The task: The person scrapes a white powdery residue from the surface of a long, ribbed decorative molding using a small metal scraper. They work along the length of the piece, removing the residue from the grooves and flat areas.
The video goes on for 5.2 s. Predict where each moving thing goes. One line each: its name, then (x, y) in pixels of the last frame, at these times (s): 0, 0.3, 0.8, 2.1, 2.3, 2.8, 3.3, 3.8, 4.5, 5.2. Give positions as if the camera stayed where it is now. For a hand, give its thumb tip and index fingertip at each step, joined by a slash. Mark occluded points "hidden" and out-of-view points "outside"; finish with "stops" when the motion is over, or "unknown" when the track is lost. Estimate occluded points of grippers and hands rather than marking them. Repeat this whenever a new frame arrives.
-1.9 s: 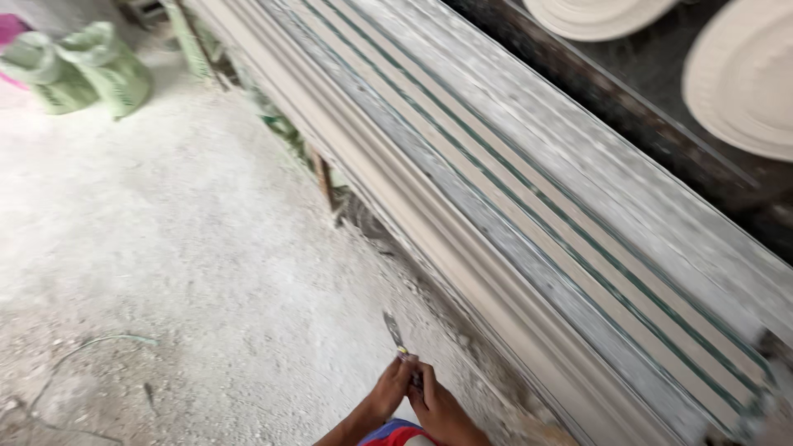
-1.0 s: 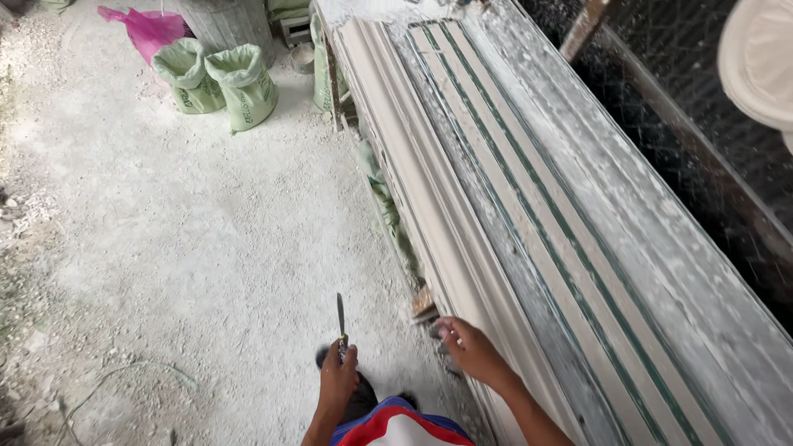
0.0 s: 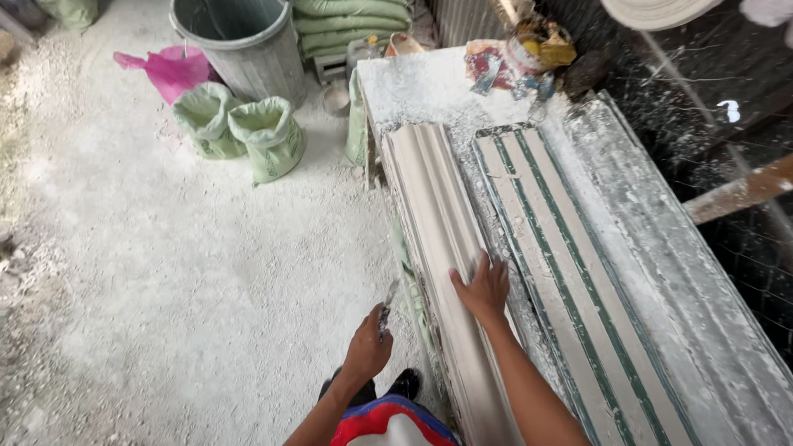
small metal scraper: (387, 307) (394, 266) (399, 205) (398, 182) (391, 163) (387, 157) (389, 158) (386, 154) (388, 162) (380, 163)
left hand: (384, 332)/(376, 304) (391, 291)/(384, 265) (399, 242)/(397, 213) (393, 197)/(392, 179) (389, 192)/(389, 176) (384, 185)/(386, 172) (383, 176)/(387, 164) (380, 163)/(379, 151) (380, 174)/(378, 166) (353, 154)/(366, 161)
right hand: (451, 275)/(483, 252) (436, 271)/(485, 243) (445, 264)/(483, 241) (429, 216)/(448, 195) (429, 216)/(448, 196) (430, 216)/(446, 196) (430, 215)/(447, 195) (427, 215)/(444, 194) (423, 215)/(440, 195) (423, 237)/(447, 230)

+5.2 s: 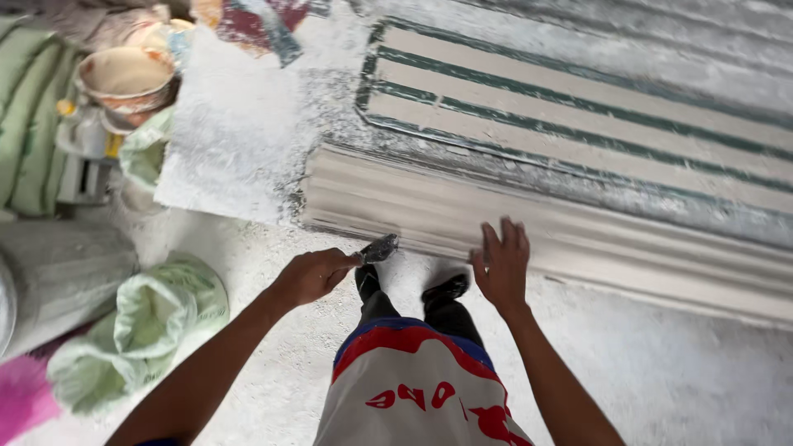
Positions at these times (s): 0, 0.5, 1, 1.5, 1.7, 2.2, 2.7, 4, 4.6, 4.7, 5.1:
small metal scraper: (374, 251) (374, 255) (420, 267) (489, 288) (507, 295) (555, 312) (599, 321) (635, 319) (681, 343) (656, 333) (693, 350)
left hand: (345, 273)/(361, 265) (355, 274)/(368, 266) (395, 283)/(408, 277) (464, 299)/(476, 294) (480, 302)/(494, 297) (525, 319)/(536, 315) (573, 333)/(582, 324) (603, 329)/(616, 325) (656, 352)/(662, 346) (629, 343)/(640, 336) (666, 360)/(673, 349)
right hand: (475, 258)/(486, 231) (497, 315)/(514, 304) (490, 316)/(492, 304) (498, 333)/(496, 322) (494, 333)/(492, 322) (514, 351)/(509, 338) (577, 376)/(569, 363) (612, 378)/(605, 367) (678, 400)/(664, 384) (697, 413)/(684, 398) (722, 415)/(707, 400)

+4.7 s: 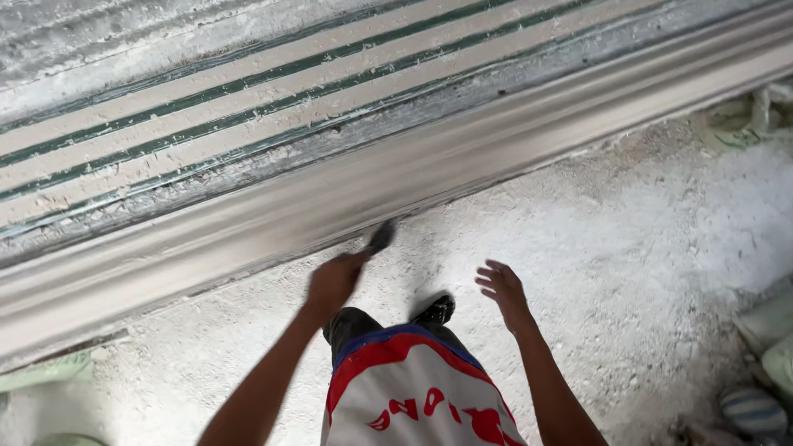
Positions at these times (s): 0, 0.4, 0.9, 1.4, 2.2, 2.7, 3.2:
small metal scraper: (379, 240) (422, 231) (406, 235) (420, 233) (520, 192) (525, 189) (637, 158)
left hand: (359, 267)/(369, 253) (400, 258)/(406, 243) (396, 262)/(402, 247) (413, 256)/(417, 243) (510, 214)/(512, 205) (518, 211)/(519, 201) (626, 184)/(626, 175)
right hand: (492, 273)/(486, 265) (520, 258)/(512, 250) (506, 251)/(499, 244) (504, 267)/(498, 259) (569, 268)/(559, 260) (653, 230)/(640, 223) (668, 194)/(654, 188)

